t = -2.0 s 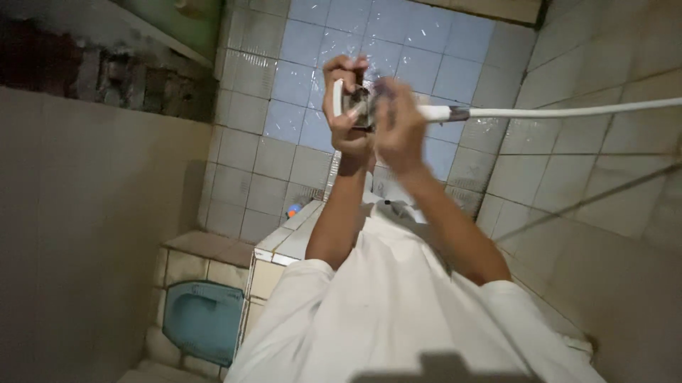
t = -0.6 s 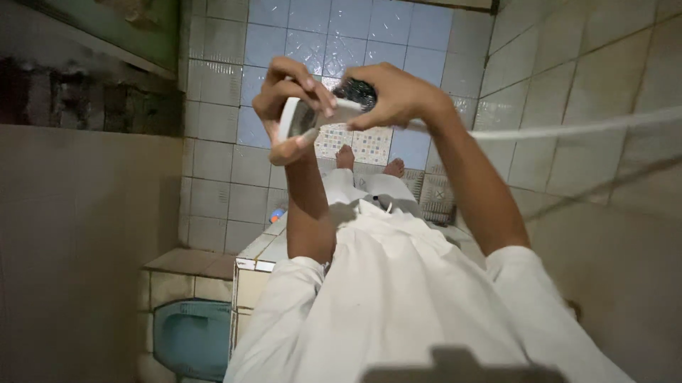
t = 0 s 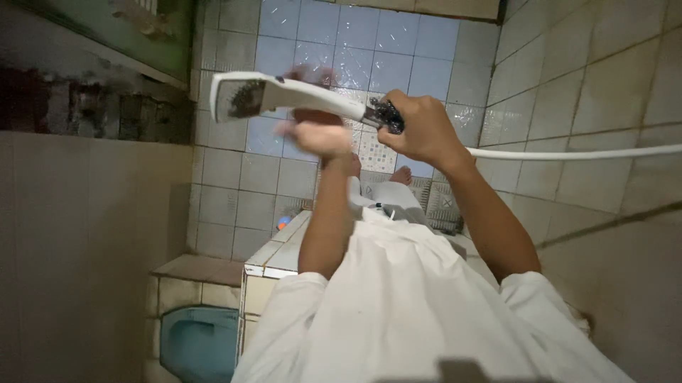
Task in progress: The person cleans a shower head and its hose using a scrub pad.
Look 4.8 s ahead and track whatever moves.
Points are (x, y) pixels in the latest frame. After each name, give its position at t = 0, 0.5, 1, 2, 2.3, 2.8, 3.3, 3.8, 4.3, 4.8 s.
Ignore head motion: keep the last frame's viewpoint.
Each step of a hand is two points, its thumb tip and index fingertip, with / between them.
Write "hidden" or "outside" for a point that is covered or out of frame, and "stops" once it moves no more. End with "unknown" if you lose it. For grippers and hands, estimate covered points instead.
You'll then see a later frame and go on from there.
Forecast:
white handheld shower head with hose: (293, 95) (287, 110) (286, 116) (287, 114) (291, 112) (289, 104) (294, 99) (302, 94) (291, 81) (282, 95)
dark steel wool scrub pad: (388, 115) (401, 82) (359, 94) (381, 114) (393, 91) (387, 104) (408, 94) (397, 90) (422, 118) (406, 125)
left hand: (274, 124)/(286, 73) (307, 81)/(318, 107) (309, 85)/(321, 109) (314, 86)/(321, 109) (318, 82)/(325, 108) (320, 78)/(322, 103) (325, 75)/(333, 66) (336, 72)/(337, 90) (322, 65)/(326, 81) (283, 96)/(299, 75)
right hand: (385, 130)/(388, 110) (388, 77)/(398, 75) (364, 84)/(372, 78) (372, 134)/(373, 111) (378, 97)/(387, 97) (367, 122)/(371, 108) (387, 92)/(387, 98) (378, 94)/(382, 103) (406, 132)/(416, 90) (403, 158)/(411, 150)

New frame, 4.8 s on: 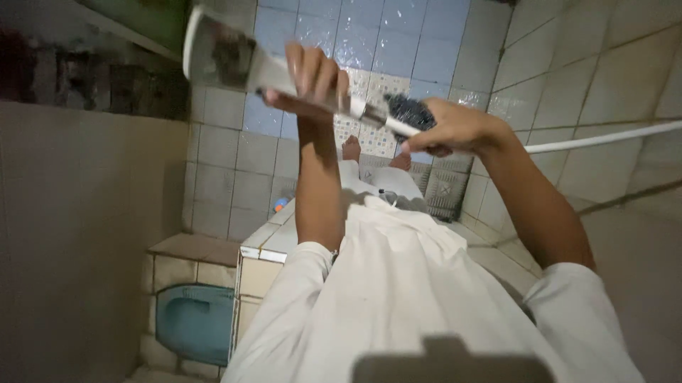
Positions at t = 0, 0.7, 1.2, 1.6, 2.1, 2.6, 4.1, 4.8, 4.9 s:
white handheld shower head with hose: (279, 80) (288, 42) (296, 54) (302, 55) (311, 58) (359, 74) (368, 73) (372, 69) (367, 76)
dark steel wool scrub pad: (409, 113) (369, 112) (374, 120) (402, 96) (395, 108) (349, 57) outside outside (373, 42)
left hand: (280, 81)/(298, 58) (283, 30)/(309, 55) (302, 44)/(321, 65) (312, 43)/(330, 68) (322, 43)/(336, 69) (378, 65)/(383, 77) (395, 79)/(388, 95) (400, 80)/(390, 99) (394, 78)/(386, 87)
right hand: (406, 148)/(413, 139) (377, 121)/(367, 80) (389, 109)/(375, 82) (416, 91)/(423, 42) (404, 128)/(401, 69) (355, 53)/(343, 9) (392, 1)/outside outside (390, 33)/(377, 1)

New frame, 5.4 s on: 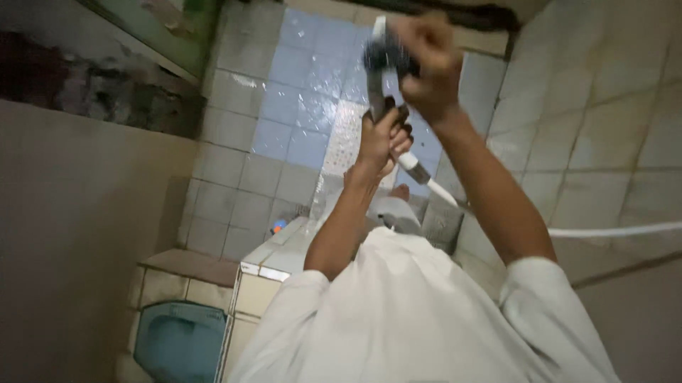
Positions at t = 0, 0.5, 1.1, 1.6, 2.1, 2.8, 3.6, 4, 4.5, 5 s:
white handheld shower head with hose: (377, 101) (374, 107) (378, 103) (377, 101) (380, 102) (376, 99) (379, 108) (386, 108) (395, 105) (384, 90)
dark steel wool scrub pad: (388, 55) (382, 68) (465, 27) (414, 46) (399, 46) (399, 35) (393, 85) (474, 17) (481, 14) (465, 71)
left hand: (397, 111)/(391, 121) (401, 109)/(393, 122) (405, 111)/(392, 124) (401, 108)/(392, 121) (398, 114)/(391, 126) (402, 112)/(395, 128) (395, 111)/(388, 129) (410, 118)/(400, 130) (415, 112)/(409, 123) (406, 97)/(401, 109)
right hand: (403, 63)/(390, 41) (408, 65)/(392, 35) outside (402, 42)/(424, 7) (393, 56)/(395, 34) (398, 45)/(403, 31) (394, 79)/(395, 59) outside (463, 15)/outside (454, 63)/(475, 39)

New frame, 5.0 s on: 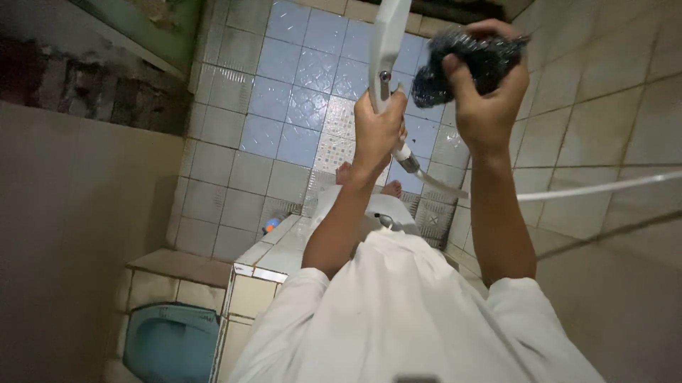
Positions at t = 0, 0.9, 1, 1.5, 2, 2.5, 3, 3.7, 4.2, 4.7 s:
white handheld shower head with hose: (380, 85) (391, 97) (387, 94) (391, 85) (392, 85) (391, 89) (392, 85) (387, 99) stops
dark steel wool scrub pad: (465, 66) (422, 65) (409, 90) (398, 84) (409, 71) (406, 75) (402, 78) (452, 76) (446, 85) (417, 97)
left hand: (403, 92)/(398, 105) (406, 114)/(405, 113) (403, 102)/(401, 112) (407, 104)/(404, 108) (402, 112)/(403, 113) (403, 115)/(401, 127) (407, 122)/(404, 122) (400, 117)/(396, 126) (404, 106)/(396, 118) (404, 113)/(402, 121)
right hand: (454, 57)/(475, 33) (431, 69)/(416, 65) (420, 78)/(406, 72) (400, 82)/(395, 76) (416, 75)/(409, 73) (403, 82)/(395, 81) (405, 82)/(399, 76) (440, 70)/(442, 56) (441, 75)/(456, 60) (418, 87)/(426, 65)

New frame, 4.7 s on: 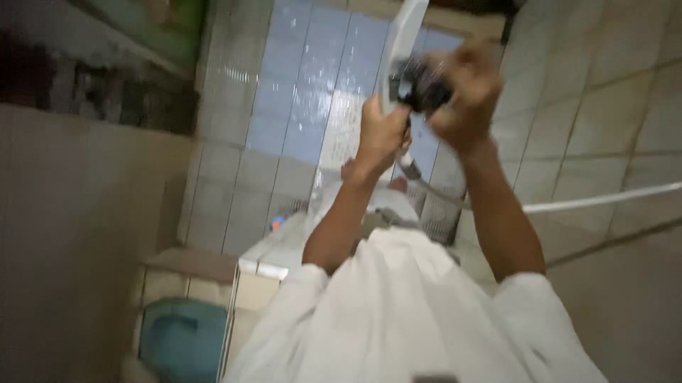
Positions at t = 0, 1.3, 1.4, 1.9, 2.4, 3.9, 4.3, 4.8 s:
white handheld shower head with hose: (390, 83) (362, 101) (366, 90) (371, 85) (362, 86) (376, 88) (372, 91) (339, 118)
dark steel wool scrub pad: (420, 85) (374, 111) (387, 78) (464, 35) (426, 72) (443, 95) (437, 106) (410, 126)
left hand: (407, 102)/(406, 111) (361, 99)/(385, 98) (373, 113)/(387, 115) (393, 101)/(383, 98) (385, 87)/(375, 84) (397, 90)/(388, 92) (391, 92)/(383, 94) (337, 107)/(350, 95)
right hand: (421, 75)/(429, 52) (369, 95)/(363, 90) (374, 79)/(372, 60) (461, 31)/(466, 12) (416, 75)/(419, 72) (437, 103)/(438, 86) (438, 94)/(429, 76) (400, 117)/(420, 94)

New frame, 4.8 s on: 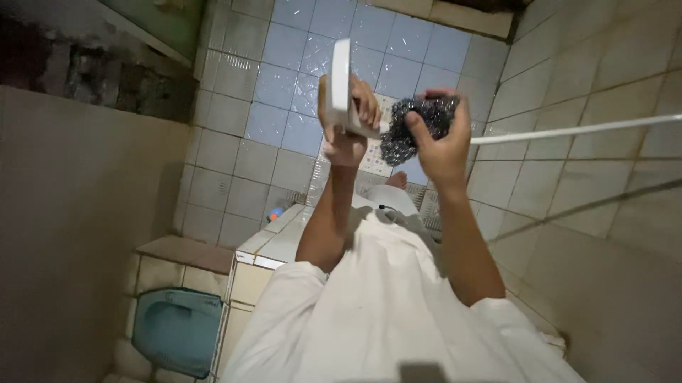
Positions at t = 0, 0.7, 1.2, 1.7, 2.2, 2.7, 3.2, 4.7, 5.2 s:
white handheld shower head with hose: (344, 115) (351, 104) (357, 111) (363, 120) (364, 115) (351, 58) (379, 62) (377, 90) (355, 95)
dark steel wool scrub pad: (416, 126) (403, 125) (383, 110) (399, 110) (374, 100) (401, 138) hidden hidden (384, 113)
left hand: (343, 104)/(356, 92) (326, 64)/(360, 64) (374, 96)/(362, 77) (354, 131)/(350, 98) (360, 107)/(363, 84) (344, 32)/(349, 7) (390, 31)/(390, 4) (377, 81)/(373, 60) (344, 83)/(355, 58)
right hand: (406, 116)/(427, 93) (378, 139)/(404, 105) (381, 93)/(390, 87) (390, 83)/(388, 102) (367, 84)/(373, 83) (401, 113)/(405, 109) (298, 125)/(286, 117) (386, 73)/(383, 75) (365, 138)/(361, 105)

